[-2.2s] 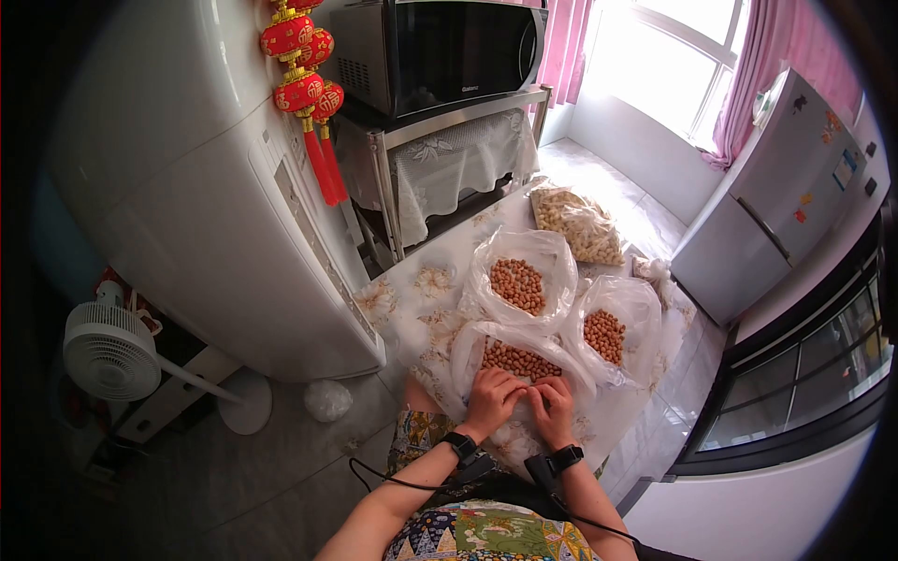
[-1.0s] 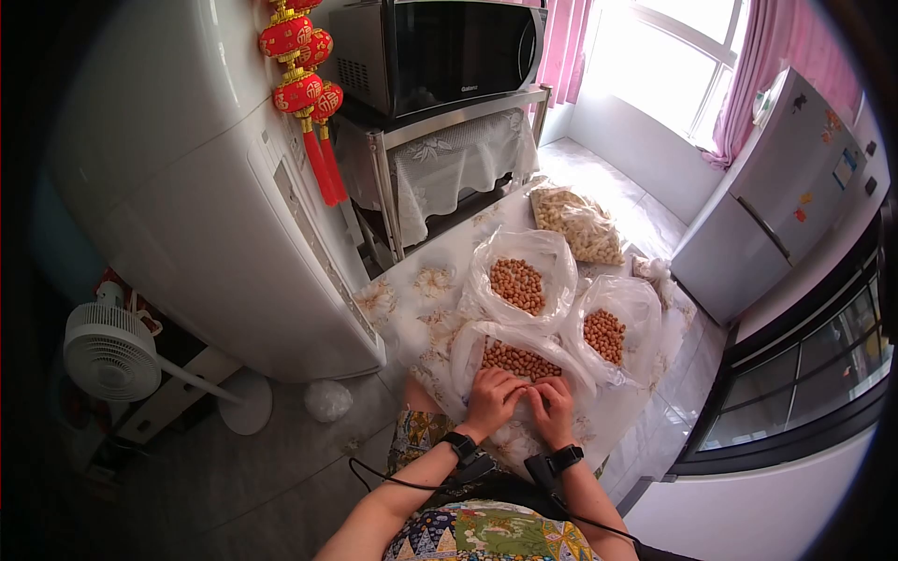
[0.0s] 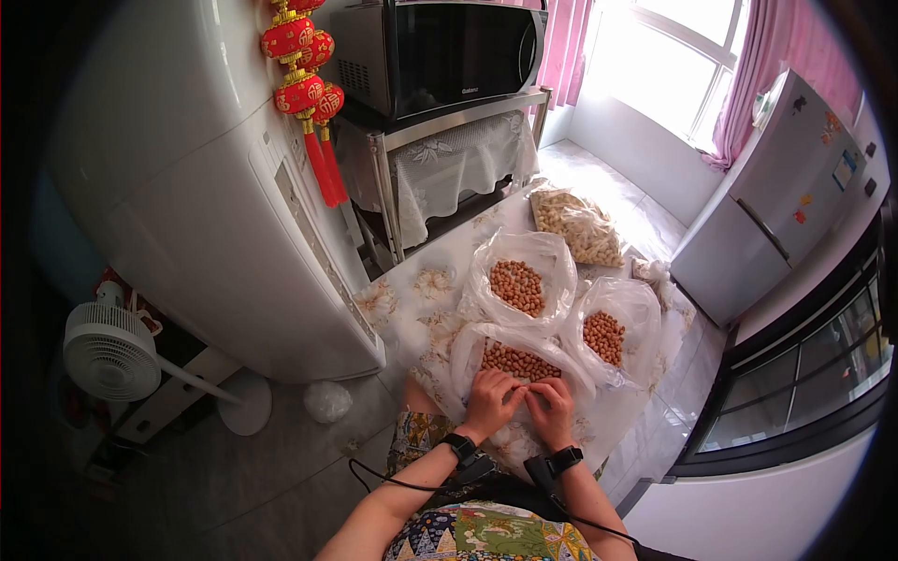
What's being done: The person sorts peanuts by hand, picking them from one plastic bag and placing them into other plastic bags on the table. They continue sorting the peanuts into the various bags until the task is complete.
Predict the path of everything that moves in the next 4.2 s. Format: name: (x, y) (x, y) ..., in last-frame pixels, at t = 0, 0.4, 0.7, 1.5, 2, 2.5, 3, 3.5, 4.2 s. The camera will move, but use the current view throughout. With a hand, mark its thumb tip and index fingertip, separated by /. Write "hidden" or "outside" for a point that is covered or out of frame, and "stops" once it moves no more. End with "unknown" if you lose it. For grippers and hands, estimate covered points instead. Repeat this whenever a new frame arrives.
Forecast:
shelled peanut: (526, 388) (526, 388) (526, 389) (526, 388) (525, 390) (528, 390) (537, 385) (583, 366) hidden
left hand: (525, 390)/(519, 386) (525, 390)/(518, 387) (525, 390)/(518, 388) (525, 389)/(518, 387) (525, 388)/(518, 387) (523, 389)/(516, 388) (524, 392)/(517, 392) (523, 393)/(516, 394) (499, 389)/(497, 387)
right hand: (527, 394)/(531, 388) (526, 394)/(530, 388) (526, 394)/(531, 386) (526, 395)/(530, 385) (525, 396)/(530, 387) (530, 393)/(535, 388) (539, 389)/(546, 382) (583, 371)/(587, 363) (536, 396)/(540, 389)

